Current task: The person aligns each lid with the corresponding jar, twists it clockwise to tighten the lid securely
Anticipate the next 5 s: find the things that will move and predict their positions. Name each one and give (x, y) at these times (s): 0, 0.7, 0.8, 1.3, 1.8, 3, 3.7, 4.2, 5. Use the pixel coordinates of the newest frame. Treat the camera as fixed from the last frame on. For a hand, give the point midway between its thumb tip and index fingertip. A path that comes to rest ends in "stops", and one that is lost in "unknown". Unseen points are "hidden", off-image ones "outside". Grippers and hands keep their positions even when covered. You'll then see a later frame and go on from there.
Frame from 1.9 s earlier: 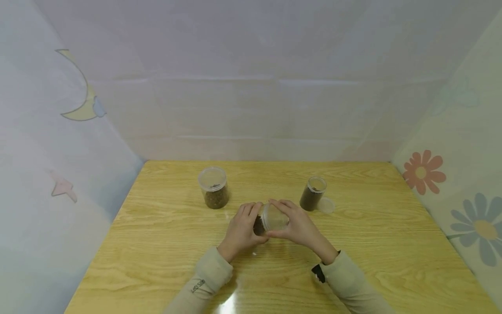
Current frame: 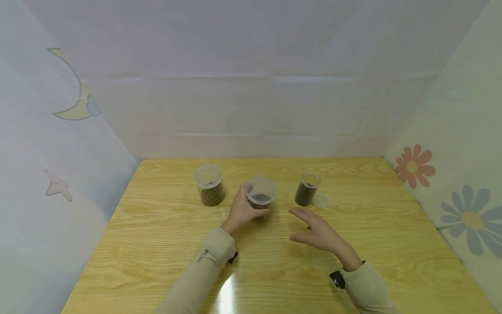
wide clear jar with dark contents: (260, 200) (258, 191) stops
large clear lid: (261, 189) (259, 179) stops
left hand: (266, 196) (264, 186) (264, 185) (263, 184) (258, 189) (262, 210) (281, 218) (290, 213) (305, 193)
right hand: (295, 225) (297, 225) (298, 225) (301, 224) (300, 223) (320, 230) (333, 233) stops

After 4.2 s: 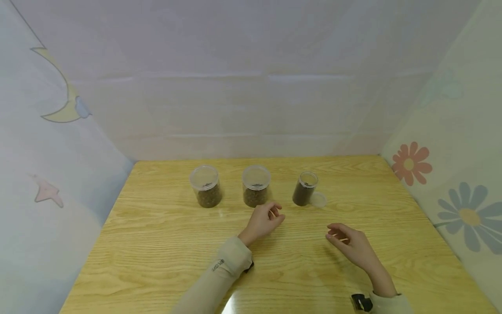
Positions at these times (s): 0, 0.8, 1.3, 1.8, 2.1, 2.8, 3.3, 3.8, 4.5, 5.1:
left hand: (289, 213) (303, 193) (310, 186) (314, 183) (313, 183) (313, 183) (313, 183) (313, 183) (311, 185) (310, 186)
right hand: (333, 232) (332, 232) (332, 231) (334, 225) (332, 210) (322, 199) (319, 199) (319, 201) (323, 204) (324, 207)

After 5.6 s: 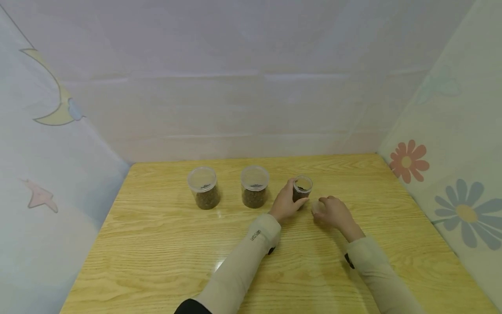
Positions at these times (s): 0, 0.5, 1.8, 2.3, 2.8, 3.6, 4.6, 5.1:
narrow clear jar with dark contents: (301, 192) (300, 193) (297, 199) (295, 201) (293, 205) (290, 209) (287, 212) (285, 213)
small clear lid: (318, 208) (318, 210) (321, 215) (322, 216) (322, 218) (319, 220) (316, 222) (313, 223)
left hand: (308, 188) (307, 191) (305, 197) (303, 200) (301, 203) (298, 207) (296, 210) (293, 212)
right hand: (323, 209) (324, 211) (326, 217) (327, 218) (326, 219) (324, 221) (320, 222) (317, 222)

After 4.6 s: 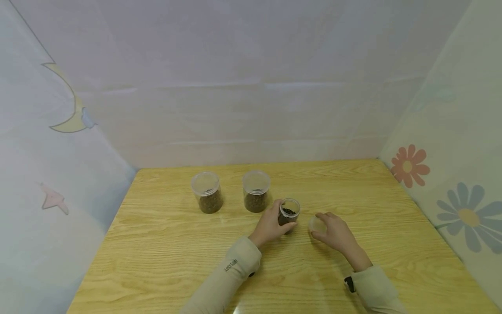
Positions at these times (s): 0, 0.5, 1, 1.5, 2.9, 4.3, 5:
narrow clear jar with dark contents: (288, 215) (285, 216) (283, 217) (280, 219) (271, 222) (263, 223) (258, 223)
small clear lid: (316, 225) (314, 226) (313, 225) (310, 226) (299, 224) (293, 223) (291, 222)
left hand: (296, 213) (294, 215) (292, 216) (289, 217) (279, 219) (271, 221) (267, 221)
right hand: (320, 225) (318, 225) (317, 225) (314, 226) (302, 223) (296, 223) (295, 223)

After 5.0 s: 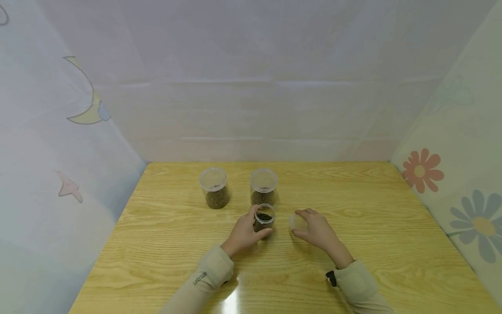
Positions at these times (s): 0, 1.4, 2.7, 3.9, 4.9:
small clear lid: (296, 222) (297, 221) (289, 217) (279, 217) (276, 218)
right hand: (300, 222) (302, 221) (291, 218) (279, 217) (277, 219)

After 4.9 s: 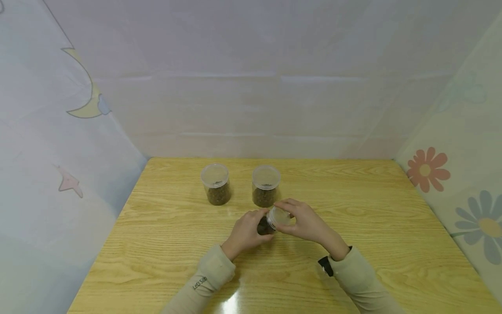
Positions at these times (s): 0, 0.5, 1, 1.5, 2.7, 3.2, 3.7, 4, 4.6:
small clear lid: (278, 216) (278, 218) (278, 218) (278, 219) (280, 222) (279, 222) (279, 224) stops
right hand: (280, 217) (279, 219) (278, 220) (277, 217) (283, 223) (281, 223) (280, 223) (280, 223) (282, 230)

